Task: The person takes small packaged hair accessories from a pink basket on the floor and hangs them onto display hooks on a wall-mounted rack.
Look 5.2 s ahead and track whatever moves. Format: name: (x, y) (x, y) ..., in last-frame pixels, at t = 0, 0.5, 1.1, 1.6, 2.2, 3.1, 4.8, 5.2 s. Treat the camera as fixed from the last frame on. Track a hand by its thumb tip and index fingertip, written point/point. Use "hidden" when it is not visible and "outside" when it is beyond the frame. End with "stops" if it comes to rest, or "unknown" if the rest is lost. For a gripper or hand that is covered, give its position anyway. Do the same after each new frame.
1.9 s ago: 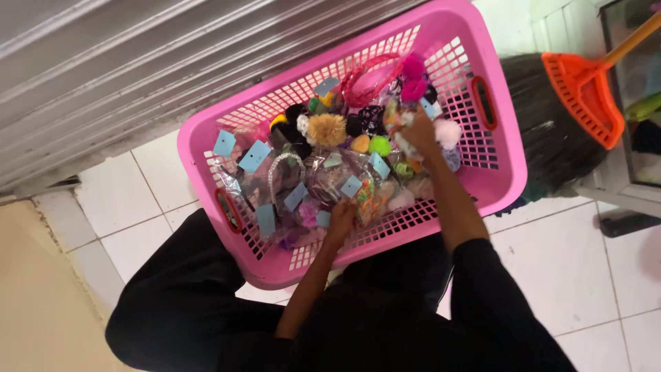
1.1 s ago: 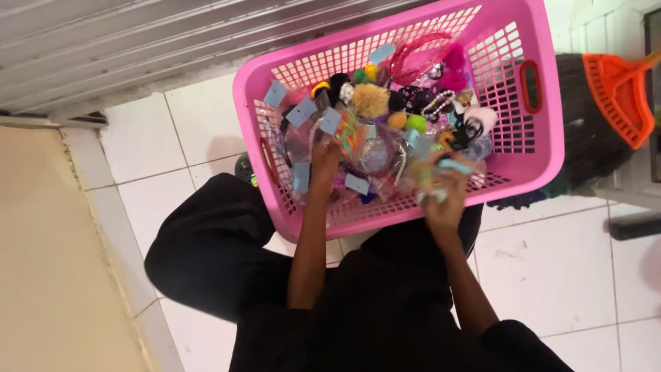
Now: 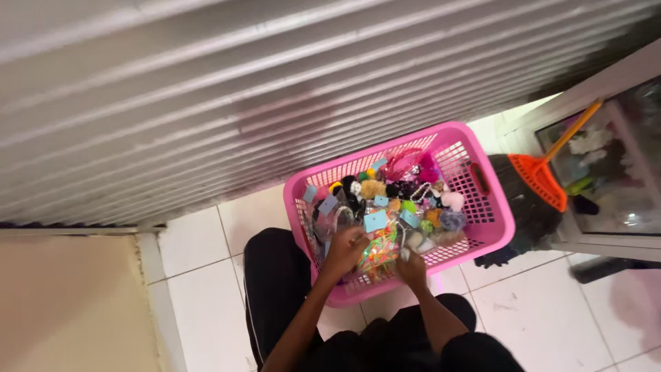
packet of colorful elastic bands with blue tag: (379, 241) (402, 259) (371, 291) outside hidden hidden hidden hidden
folded whitish cloth: (405, 254) (409, 305) (467, 260) hidden hidden hidden hidden hidden
left hand: (368, 239)/(368, 236) (382, 260)/(378, 245) (354, 310)/(357, 278) outside unknown
right hand: (396, 248)/(401, 238) (392, 305)/(390, 286) (466, 285)/(458, 260) unknown

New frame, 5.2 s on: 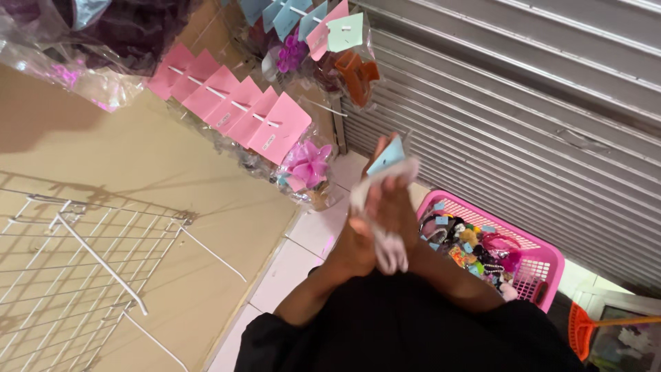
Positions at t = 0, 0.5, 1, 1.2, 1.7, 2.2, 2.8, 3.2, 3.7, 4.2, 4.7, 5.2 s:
packet of colorful elastic bands with blue tag: (388, 160) (404, 170) (418, 190) (416, 187) (405, 195) (424, 184) (418, 181) hidden hidden hidden (412, 195) (410, 207)
folded whitish cloth: (382, 212) (396, 218) (412, 227) (418, 232) (401, 247) (454, 222) (523, 199) (443, 209) (433, 215) (434, 225) (448, 199) (457, 223)
left hand: (368, 229)/(392, 165) (374, 183)/(400, 150) (379, 203)/(417, 163) (377, 189)/(419, 156) (357, 172)/(406, 154) (384, 198)/(388, 145) (404, 188)/(419, 167) (431, 226)/(442, 208) (425, 224)/(436, 215) (439, 234)/(447, 211) (391, 189)/(412, 167) (379, 183)/(413, 170)
right hand: (367, 230)/(373, 205) (379, 237)/(384, 215) (404, 218)/(413, 209) (398, 230)/(416, 205) (383, 252)/(387, 254) (436, 209)/(450, 183) (503, 205)/(498, 181) (408, 223)/(413, 203) (418, 218)/(426, 195) (420, 230)/(427, 207) (421, 206)/(434, 181) (436, 225)/(449, 202)

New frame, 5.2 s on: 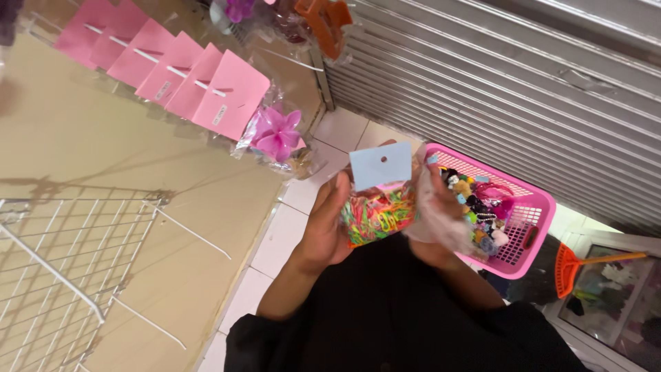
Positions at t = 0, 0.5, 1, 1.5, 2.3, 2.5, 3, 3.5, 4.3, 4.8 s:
packet of colorful elastic bands with blue tag: (380, 196) (388, 192) (398, 170) (380, 198) (372, 172) (386, 151) (395, 137) (409, 166) (369, 176) (389, 115)
folded whitish cloth: (436, 207) (409, 219) (387, 227) (382, 244) (393, 183) (380, 201) (401, 184) (428, 208) (371, 223) (391, 169)
left hand: (341, 173)/(383, 151) (350, 180)/(397, 145) (354, 154)/(394, 119) (344, 205)/(371, 137) (343, 213)/(373, 158) (325, 198)/(381, 163) (363, 199)/(394, 152) (406, 237)/(399, 154) (340, 200)/(381, 170) (365, 123)/(390, 97)
right hand: (414, 209)/(427, 183) (394, 212)/(402, 193) (378, 233)/(374, 228) (376, 227)/(395, 184) (380, 221)/(368, 180) (365, 200)/(358, 169) (392, 205)/(385, 165) (443, 218)/(425, 180) (364, 233)/(374, 176) (379, 181)/(386, 129)

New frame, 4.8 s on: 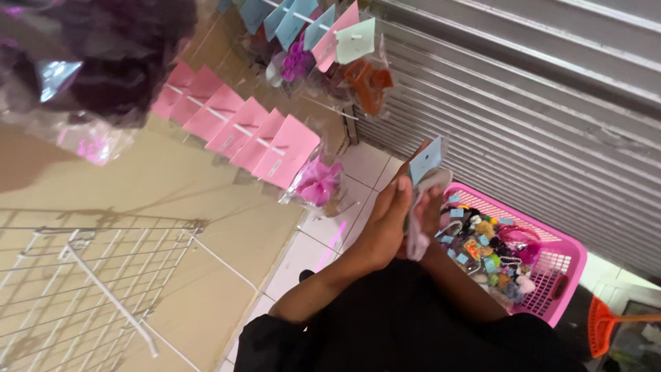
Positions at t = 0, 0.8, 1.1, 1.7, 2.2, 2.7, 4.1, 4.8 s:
packet of colorful elastic bands with blue tag: (426, 167) (474, 41) (461, 32) (414, 120) (361, 111) (347, 122) (343, 140) (302, 115)
folded whitish cloth: (423, 212) (481, 104) (469, 88) (433, 122) hidden hidden hidden (493, 363)
left hand: (405, 176)/(425, 149) (442, 54)/(466, 43) (432, 47)/(452, 36) (398, 121)/(404, 130) (375, 116)/(358, 110) (375, 125)/(369, 112) (385, 137)/(365, 123) (440, 286)/(439, 270)
right hand: (412, 223)/(418, 173) (465, 98)/(467, 78) (468, 95)/(454, 53) (424, 113)/(408, 113) (383, 106)/(378, 93) (370, 122)/(365, 114) (370, 128)/(361, 117) outside/(520, 346)

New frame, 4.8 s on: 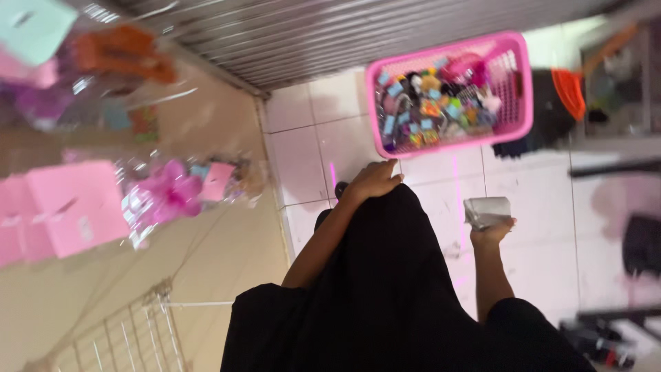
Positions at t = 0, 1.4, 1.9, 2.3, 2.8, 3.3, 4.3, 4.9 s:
folded whitish cloth: (486, 212) hidden hidden (445, 126) (472, 100) (491, 68) (512, 61) (444, 144)
packet of colorful elastic bands with blue tag: (423, 132) (428, 111) (442, 110) (440, 108) (453, 75) (440, 67) (480, 61) (417, 118)
packet of colorful elastic bands with blue tag: hidden (431, 106) (448, 113) stops
left hand: (402, 179)/(395, 163) (445, 93)/(444, 100) (464, 85)/(464, 90) (454, 97)/(452, 104) (450, 80)/(451, 82) (440, 71)/(435, 64) (486, 85)/(495, 78) (429, 143)/(427, 130)
right hand: (528, 199)/(502, 179) (419, 118)/(429, 110) (436, 116)/(446, 107) (439, 110)/(442, 105) (465, 78)/(464, 79) (493, 62)/(497, 60) (503, 70)/(512, 51) (456, 152)/(439, 127)

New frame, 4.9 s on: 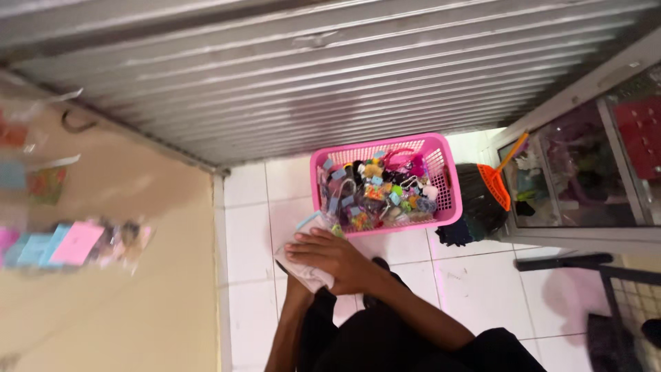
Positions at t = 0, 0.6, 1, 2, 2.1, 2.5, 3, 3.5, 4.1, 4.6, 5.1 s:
folded whitish cloth: (305, 263) (253, 315) (141, 352) (125, 333) (137, 364) (164, 341) outside (182, 296) (202, 252) (192, 260) (186, 268)
packet of colorful elastic bands with blue tag: (318, 224) (237, 258) (125, 305) (125, 286) (125, 284) (104, 360) (89, 362) outside (97, 369) outside (76, 371)
left hand: (321, 252)/(324, 238) (275, 304)/(277, 288) (161, 344)/(156, 316) (149, 342)/(124, 313) (150, 345)/(124, 317) outside outside outside/(101, 306) outside/(93, 316) outside/(72, 319) outside/(62, 325)
right hand: (322, 270)/(296, 247) (245, 339)/(232, 313) (135, 360)/(125, 341) (121, 342)/(105, 325) (135, 366)/(119, 349) (154, 366)/(140, 346) outside/(157, 361) (169, 306)/(163, 283) (180, 263)/(180, 236) (177, 274)/(171, 244) (176, 287)/(167, 265)

